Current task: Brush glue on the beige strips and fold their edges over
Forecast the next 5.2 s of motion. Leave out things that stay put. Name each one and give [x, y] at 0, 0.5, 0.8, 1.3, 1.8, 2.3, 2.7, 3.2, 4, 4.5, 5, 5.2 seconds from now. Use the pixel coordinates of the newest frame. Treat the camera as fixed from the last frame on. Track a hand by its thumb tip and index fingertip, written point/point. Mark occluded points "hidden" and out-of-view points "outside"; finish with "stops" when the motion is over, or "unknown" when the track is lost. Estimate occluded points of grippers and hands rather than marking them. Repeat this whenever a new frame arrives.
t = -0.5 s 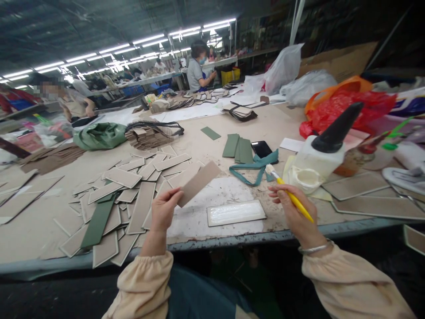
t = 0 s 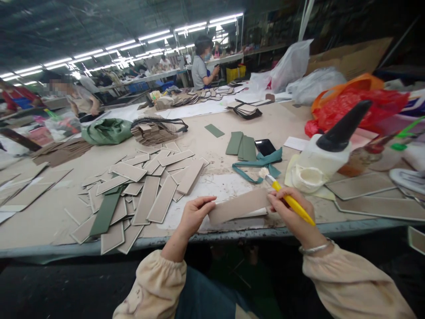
yellow-handled glue brush: [286, 196] [294, 194] [281, 196] [271, 194] [269, 195] stops
beige strip with light edging: [239, 206] [251, 198] [244, 206] [238, 206] stops
left hand: [215, 204]/[216, 201] [209, 213]/[214, 212] [209, 219]/[215, 219] [209, 217]/[214, 219] [209, 218]/[213, 220] stops
right hand: [270, 197]/[277, 199] [276, 192]/[285, 193] [268, 198]/[275, 198] [259, 197]/[265, 197] [258, 197]/[263, 197] [258, 197]/[261, 197] stops

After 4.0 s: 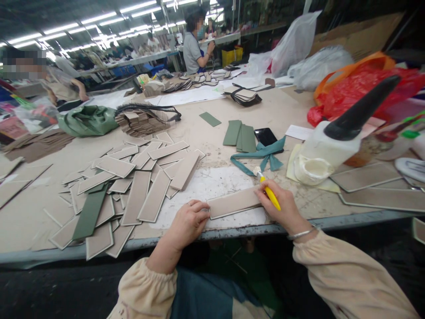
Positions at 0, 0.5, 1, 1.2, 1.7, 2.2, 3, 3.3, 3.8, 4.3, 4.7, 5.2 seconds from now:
right hand: [259, 192]/[261, 192] [259, 193]/[260, 192] [259, 193]/[260, 192] [259, 192]/[260, 192] [260, 193]/[260, 193] [259, 193]/[258, 192] [259, 193]/[259, 192] [258, 192]/[259, 192] [259, 198]/[261, 199] [264, 200]/[259, 199] stops

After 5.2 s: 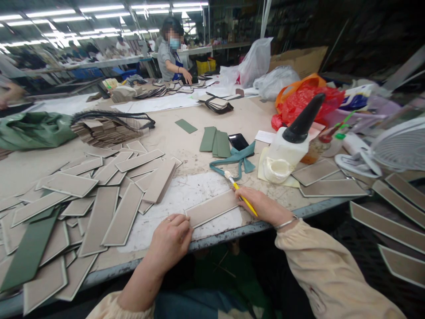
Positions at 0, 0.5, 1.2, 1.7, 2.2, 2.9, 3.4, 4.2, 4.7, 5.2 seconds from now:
yellow-handled glue brush: [240, 194] [241, 194] [245, 193] [246, 193] [246, 193] [239, 200] [239, 201] [214, 218] [237, 202] [236, 202]
left hand: [190, 228]/[191, 230] [190, 227]/[192, 228] [228, 209]/[225, 196] [230, 205]/[228, 198] [230, 206]/[228, 197] [227, 207]/[225, 190] [241, 239]/[227, 211] [198, 234]/[197, 217] [196, 224]/[198, 219] [207, 220]/[197, 206]
right hand: [240, 202]/[237, 202] [239, 201]/[238, 203] [246, 203]/[240, 200] [246, 203]/[241, 200] [246, 204]/[241, 200] [241, 208]/[235, 207] [239, 207]/[235, 206] [212, 237]/[209, 226] [231, 217]/[232, 207] [230, 214]/[231, 207]

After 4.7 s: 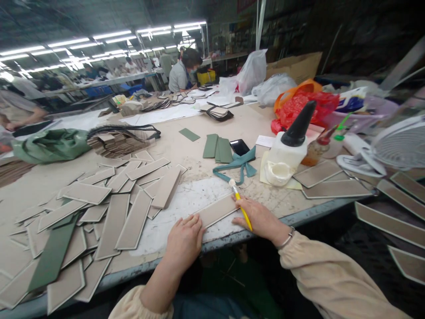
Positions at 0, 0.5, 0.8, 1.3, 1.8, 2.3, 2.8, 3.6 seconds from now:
yellow-handled glue brush: [241, 206] [240, 206] [251, 194] [253, 193] [254, 195] [251, 194] [259, 192] [312, 173]
beige strip with light edging: [216, 212] [221, 211] [224, 210] [223, 215] [226, 212] [205, 199] [111, 183] [111, 183]
left hand: [202, 227]/[204, 223] [213, 224]/[203, 211] [211, 217]/[206, 224] [208, 216]/[206, 229] [202, 219]/[197, 229] [178, 209]/[178, 220] [150, 192]/[139, 186] unknown
right hand: [236, 220]/[236, 211] [234, 218]/[235, 211] [240, 204]/[244, 199] [245, 195]/[250, 201] [243, 197]/[249, 193] [240, 198]/[247, 193] [248, 197]/[253, 196] [302, 166]/[297, 172]

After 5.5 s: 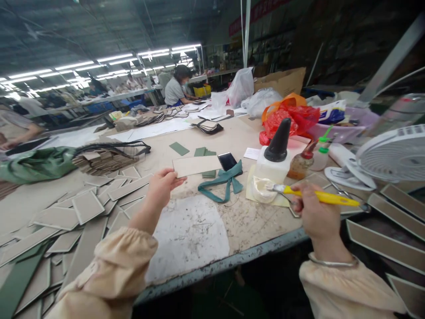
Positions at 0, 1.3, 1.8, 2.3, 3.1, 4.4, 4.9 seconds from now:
yellow-handled glue brush: hidden [199, 243] [216, 233] [245, 220] [204, 241] [258, 217] [256, 214]
beige strip with pale backing: [197, 165] [208, 235] stops
left hand: [178, 174]/[178, 173] [178, 265]/[184, 264] [180, 263]/[184, 265] [180, 262]/[184, 264] [180, 262]/[183, 265] [181, 261]/[183, 265] [177, 254]/[176, 258]

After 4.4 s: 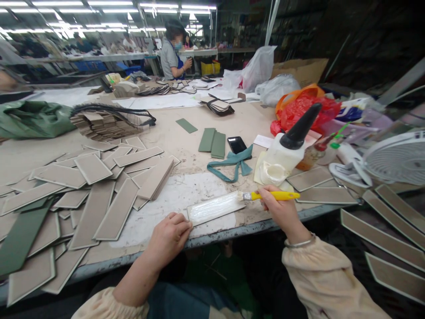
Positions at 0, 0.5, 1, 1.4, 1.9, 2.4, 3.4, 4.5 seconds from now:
yellow-handled glue brush: [269, 196] [267, 193] [265, 190] [266, 187] [256, 191] [251, 192] [243, 191] [241, 190]
beige strip with light edging: [155, 177] [155, 177] [155, 177] [153, 176] [219, 206] [219, 207] [214, 208] [213, 207]
left hand: [190, 227]/[191, 230] [187, 220]/[185, 224] [152, 193]/[147, 188] [148, 191]/[143, 183] [194, 229]/[196, 213] [184, 225]/[190, 225] [186, 227]/[189, 228] [187, 227]/[187, 231]

